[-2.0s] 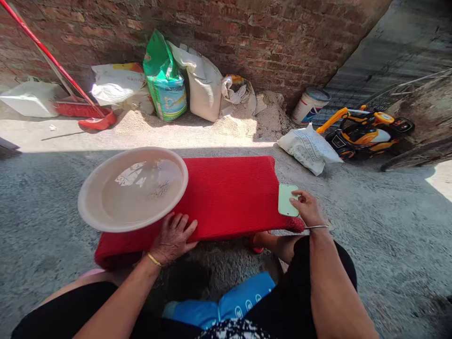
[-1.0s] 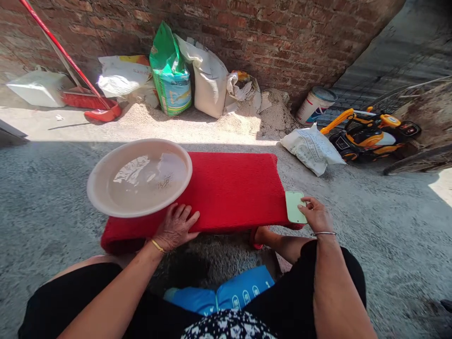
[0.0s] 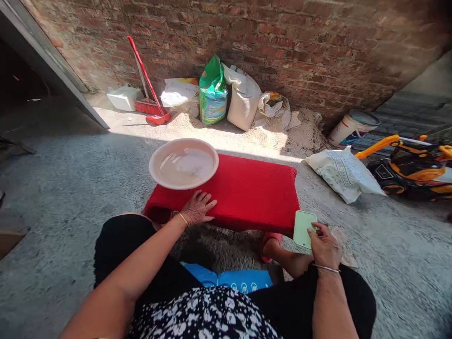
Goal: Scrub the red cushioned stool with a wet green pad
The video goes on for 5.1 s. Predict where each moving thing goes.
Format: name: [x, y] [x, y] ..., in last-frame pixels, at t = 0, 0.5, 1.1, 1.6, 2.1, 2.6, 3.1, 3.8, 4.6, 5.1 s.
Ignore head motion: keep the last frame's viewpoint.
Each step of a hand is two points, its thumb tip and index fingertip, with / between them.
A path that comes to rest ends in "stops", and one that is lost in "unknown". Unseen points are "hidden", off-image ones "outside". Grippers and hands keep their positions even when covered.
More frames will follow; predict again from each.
light green scrub brush: [304, 229] [241, 222] [202, 202] [201, 197] [235, 202] [240, 198] [244, 193] [233, 165] [311, 184] [224, 163]
left hand: [212, 217]/[215, 202] [237, 231]/[235, 219] [198, 203]/[196, 206] [205, 206]/[202, 194] [234, 210]/[233, 196] [239, 207]/[238, 194] [243, 201]/[242, 188] [239, 170]/[234, 162] [308, 190]/[306, 181] [230, 168]/[224, 162]
right hand: [307, 227]/[309, 223] [245, 223]/[245, 216] [249, 220]/[247, 214] [257, 220]/[260, 208] [257, 221]/[260, 208] [257, 221]/[260, 208] [258, 221]/[260, 208] [256, 224]/[258, 209] [260, 221]/[256, 211] [256, 226]/[257, 211]

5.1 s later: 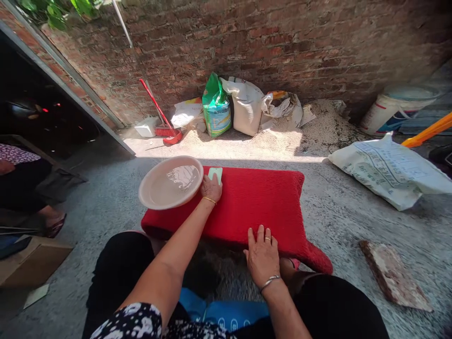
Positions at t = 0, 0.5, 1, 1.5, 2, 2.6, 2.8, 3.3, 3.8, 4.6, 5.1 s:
light green scrub brush: [215, 176] [286, 191] [309, 211] [276, 193] [278, 205] [267, 213] [241, 195] [281, 209] [234, 204] [266, 236] [218, 167]
left hand: [221, 181]/[215, 175] [286, 203]/[285, 189] [299, 212]/[303, 201] [274, 204]/[277, 194] [272, 216]/[274, 203] [263, 222]/[263, 206] [245, 205]/[242, 192] [277, 216]/[276, 202] [237, 212]/[234, 200] [259, 246]/[265, 229] [225, 169]/[219, 168]
right hand: [248, 249]/[250, 229] [253, 243]/[251, 228] [248, 243]/[250, 229] [251, 243]/[251, 228] [260, 244]/[253, 238] [250, 246]/[242, 242] [246, 249]/[238, 244] [238, 255]/[228, 253] [232, 263]/[221, 260] [231, 273]/[220, 273] [237, 272]/[227, 270]

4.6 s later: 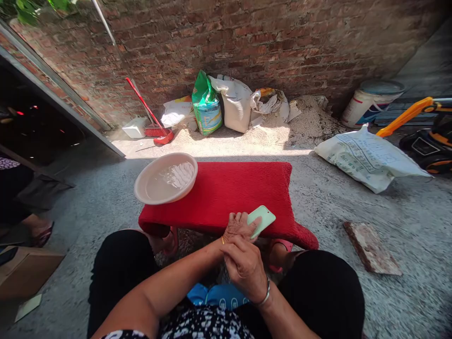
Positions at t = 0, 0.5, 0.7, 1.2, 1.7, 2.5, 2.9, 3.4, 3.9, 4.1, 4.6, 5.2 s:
light green scrub brush: [259, 221] [211, 162] [233, 158] [295, 177] [193, 202] [211, 224] [173, 223] [242, 235] [182, 222] [227, 223] [208, 209] [270, 246]
left hand: [253, 231]/[258, 215] [218, 163]/[212, 162] [238, 160]/[232, 161] [296, 187]/[292, 178] [196, 209]/[192, 200] [212, 238]/[212, 220] [180, 232]/[175, 218] [242, 253]/[239, 233] [187, 232]/[183, 218] [228, 239]/[227, 220] [212, 220]/[209, 206] [273, 261]/[272, 238]
right hand: [228, 250]/[219, 251] [234, 249]/[224, 249] [237, 250]/[227, 250] [250, 243]/[241, 241] [242, 244]/[233, 244] [240, 232]/[235, 231] [241, 235]/[236, 233] [239, 237]/[233, 235] [259, 235]/[254, 232] [259, 233]/[254, 231] [260, 237]/[254, 235] [266, 234]/[260, 232]

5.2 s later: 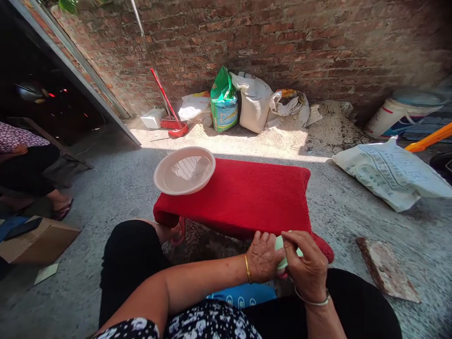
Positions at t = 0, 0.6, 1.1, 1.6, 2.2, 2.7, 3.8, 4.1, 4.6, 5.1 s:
light green scrub brush: [284, 250] [231, 244] [222, 239] [223, 234] [255, 215] [271, 218] [308, 214] [277, 201] [319, 211] [250, 195]
left hand: [286, 266]/[287, 243] [227, 230]/[226, 245] [221, 227]/[218, 233] [208, 223]/[215, 221] [213, 224]/[220, 203] [212, 222]/[220, 203] stops
right hand: [287, 239]/[281, 236] [243, 231]/[230, 235] [226, 235]/[217, 235] [229, 230]/[224, 230] [250, 224]/[255, 215] [263, 226]/[270, 217] [301, 218]/[310, 214] [269, 209]/[276, 202] [309, 214]/[320, 211] [247, 205]/[249, 196]

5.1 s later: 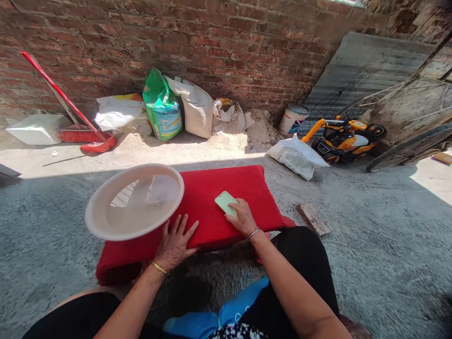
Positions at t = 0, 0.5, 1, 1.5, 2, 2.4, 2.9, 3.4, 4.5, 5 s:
light green scrub brush: [227, 203] [259, 194] [257, 195] [224, 206] [271, 191] [232, 192] [274, 186] [240, 187] [269, 178] [214, 189]
right hand: [227, 214]/[226, 205] [257, 204]/[259, 195] [256, 203]/[257, 196] [225, 216]/[224, 207] [265, 197]/[271, 193] [231, 202]/[231, 194] [271, 192]/[275, 187] [240, 197]/[240, 190] [264, 184]/[269, 180] [217, 197]/[216, 190]

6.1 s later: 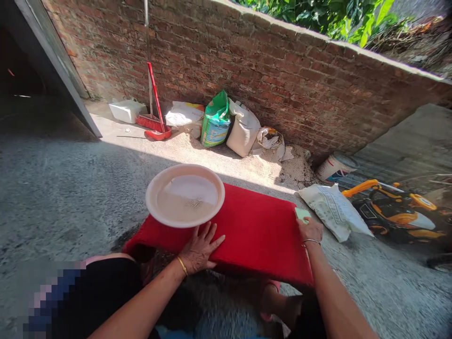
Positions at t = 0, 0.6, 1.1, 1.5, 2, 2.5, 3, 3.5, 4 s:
light green scrub brush: [259, 200] [243, 192] [322, 229] [336, 258] [310, 244] [297, 228] [286, 224] [245, 211] [243, 204]

